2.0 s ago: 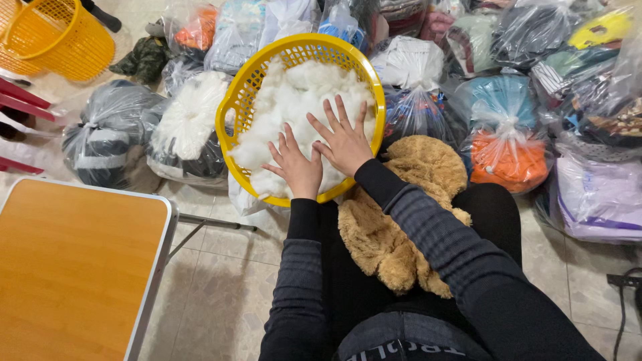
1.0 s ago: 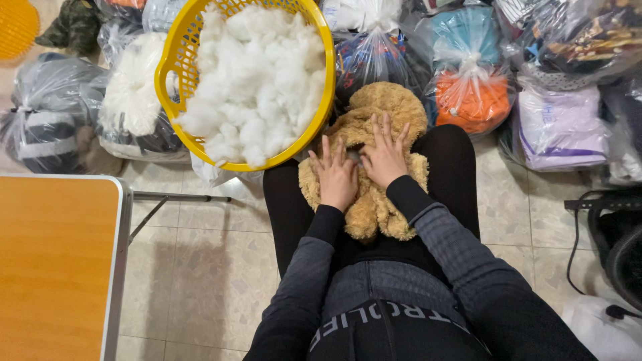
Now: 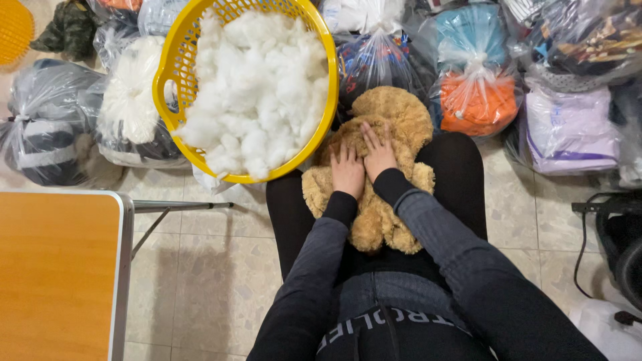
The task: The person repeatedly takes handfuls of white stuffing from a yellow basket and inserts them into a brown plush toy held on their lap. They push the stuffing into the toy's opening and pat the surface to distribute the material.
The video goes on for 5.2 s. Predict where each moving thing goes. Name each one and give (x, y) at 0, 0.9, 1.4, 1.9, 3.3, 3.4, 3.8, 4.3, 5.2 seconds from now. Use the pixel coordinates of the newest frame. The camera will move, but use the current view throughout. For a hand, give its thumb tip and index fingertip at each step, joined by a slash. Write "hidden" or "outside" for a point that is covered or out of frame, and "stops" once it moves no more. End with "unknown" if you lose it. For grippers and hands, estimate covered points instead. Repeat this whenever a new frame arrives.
brown plush toy: (375, 165) (378, 166) (380, 185) (383, 168) (376, 234) stops
white stuffing clump: hidden (364, 174) (363, 182) (367, 178) (365, 195) (362, 193) (289, 158) hidden hidden
left hand: (360, 164)/(357, 156) (359, 178)/(356, 180) (360, 189)/(357, 185) (366, 178)/(359, 159) (344, 209)/(347, 204) (337, 207)/(339, 203) (281, 170)/(269, 167) (258, 98)/(228, 70) (265, 113)/(262, 101)
right hand: (373, 161)/(376, 155) (378, 173)/(380, 170) (379, 177)/(381, 171) (379, 178)/(376, 160) (388, 203)/(385, 193) (381, 200)/(377, 185) (324, 157)/(306, 136) (282, 96)/(268, 57) (321, 132)/(318, 128)

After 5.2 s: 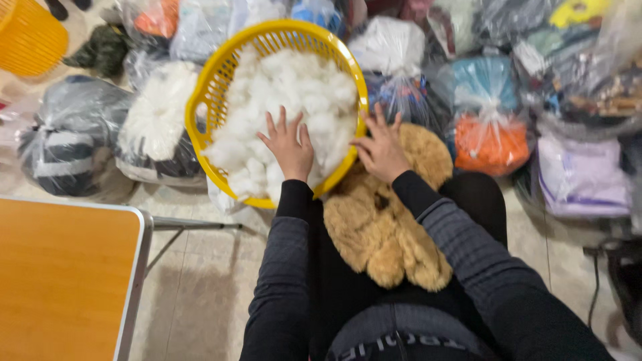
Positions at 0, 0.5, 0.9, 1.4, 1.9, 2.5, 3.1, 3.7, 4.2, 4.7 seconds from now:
brown plush toy: (389, 206) (400, 196) (401, 192) (398, 185) (400, 184) (400, 187) (412, 194) (402, 206) stops
white stuffing clump: hidden hidden hidden hidden hidden hidden (399, 211) (356, 199) (323, 137) hidden
left hand: (303, 126)/(302, 115) (391, 211)/(396, 203) (385, 205)/(377, 206) (394, 194)/(391, 187) (395, 197)/(391, 190) (394, 197)/(391, 198) (387, 222)/(399, 213) (347, 223)/(357, 204) (317, 157)/(309, 131) (323, 157)/(312, 132)
right hand: (357, 148)/(354, 144) (405, 194)/(412, 195) (414, 194)/(414, 182) (398, 193)/(398, 180) (404, 203)/(402, 187) (404, 199)/(405, 195) (413, 223)/(406, 221) (375, 208)/(371, 207) (337, 165)/(326, 146) (320, 160)/(319, 136)

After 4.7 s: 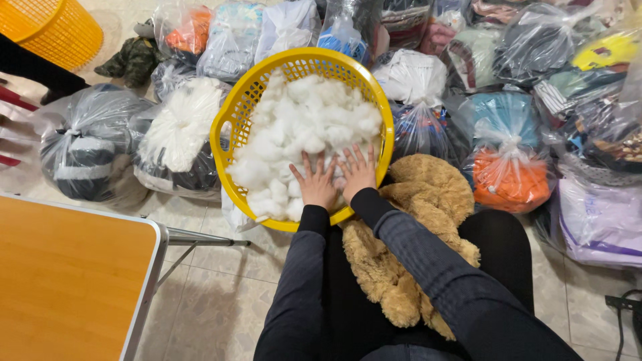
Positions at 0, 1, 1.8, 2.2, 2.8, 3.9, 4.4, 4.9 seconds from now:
brown plush toy: (411, 236) (411, 236) (426, 230) (437, 253) (439, 265) (446, 277) (440, 251) (431, 251)
left hand: (343, 180)/(334, 155) (343, 194)/(341, 179) (386, 250)/(377, 233) (393, 298)/(394, 287) (430, 277)/(413, 244) (420, 262)/(412, 264) (397, 222)/(395, 208) (410, 274)/(406, 262)
right hand: (340, 183)/(341, 159) (389, 205)/(388, 191) (444, 231)/(460, 232) (461, 242)/(470, 246) (468, 253)/(468, 238) (472, 274)/(474, 249) (454, 278)/(444, 259) (447, 261)/(445, 260)

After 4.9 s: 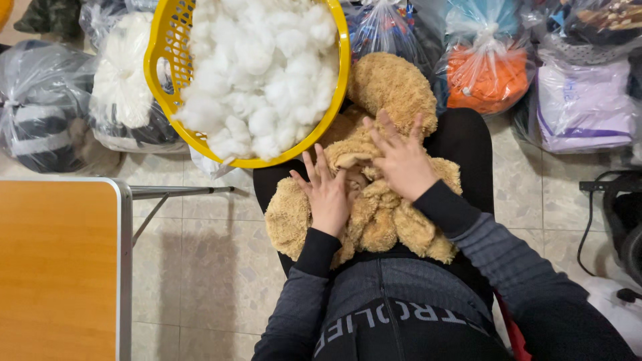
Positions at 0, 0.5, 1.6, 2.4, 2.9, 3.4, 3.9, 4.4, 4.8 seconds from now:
brown plush toy: (371, 162) (377, 161) (374, 163) (371, 168) (371, 167) (369, 163) (373, 168) (369, 154) (390, 154)
left hand: (353, 188)/(346, 177) (363, 166)/(346, 155) (378, 202)/(369, 195) (350, 170)/(347, 177) (373, 166)/(373, 164) (349, 168)/(347, 169) (367, 170)/(361, 170) (351, 155)/(345, 151) (396, 187)/(388, 178)
right hand: (388, 169)/(386, 169) (429, 133)/(431, 121) (417, 141)/(418, 151) (404, 194)/(403, 191) (398, 177)/(401, 170) (392, 168)/(394, 160) (400, 181)/(398, 181) (387, 157)/(386, 161) (431, 184)/(445, 181)

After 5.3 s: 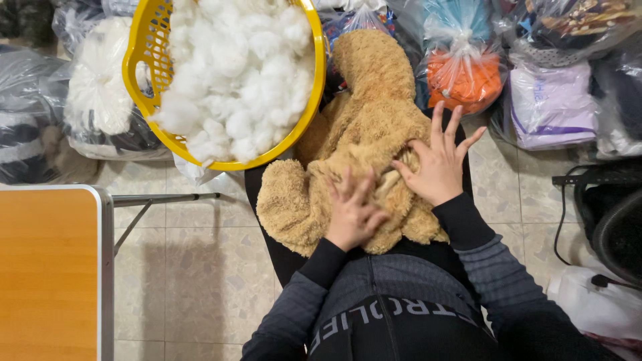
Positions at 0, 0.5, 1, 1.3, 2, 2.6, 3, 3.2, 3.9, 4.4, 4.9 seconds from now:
brown plush toy: (371, 148) (374, 149) (374, 148) (374, 146) (373, 146) (375, 146) (373, 146) (372, 146) (374, 145) (368, 148) (358, 156)
white stuffing clump: (384, 158) (384, 158) (384, 158) (384, 158) (386, 156) (390, 152) (391, 152) (384, 154) (384, 157) (327, 157) (243, 164)
left hand: (393, 212)/(381, 208) (369, 176)/(356, 164) (353, 164)/(342, 138) (370, 166)/(363, 139) (363, 165)/(363, 167) (369, 168)/(370, 154) (362, 164)/(366, 162) (355, 165)/(355, 156) (358, 170)/(358, 152) (316, 160)/(313, 150) (262, 157)/(247, 147)
right hand: (396, 164)/(412, 154) (409, 181)/(400, 154) (392, 177)/(398, 156) (385, 182)/(393, 142) (388, 156)/(384, 148) (389, 160)/(390, 165) (370, 168)/(373, 163) (383, 169)/(387, 152) (389, 159)/(388, 162) (382, 162)/(385, 158) (377, 157)/(380, 163)

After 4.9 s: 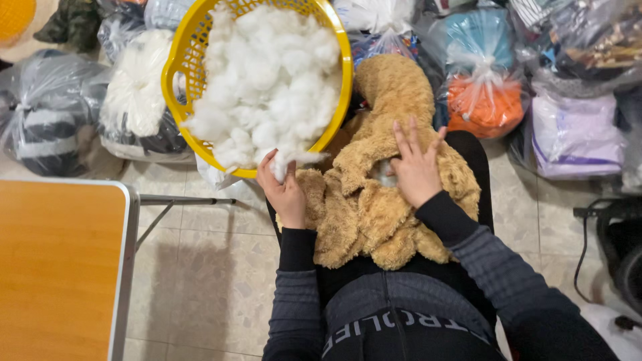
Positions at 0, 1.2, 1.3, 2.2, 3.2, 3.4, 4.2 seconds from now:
brown plush toy: (381, 168) (354, 182) (354, 182) (354, 182) (390, 160) stops
left hand: (293, 163)/(281, 152) (309, 113)/(298, 91) (311, 114)/(308, 93) (334, 127)/(340, 128) (386, 176)/(383, 170) (386, 176)/(382, 174) (372, 177)/(367, 182)
right hand: (400, 171)/(403, 176) (322, 91)/(324, 84) (322, 93)/(326, 89) (389, 123)/(388, 116) (409, 187)/(402, 164) (406, 188)/(401, 163) (394, 191)/(396, 164)

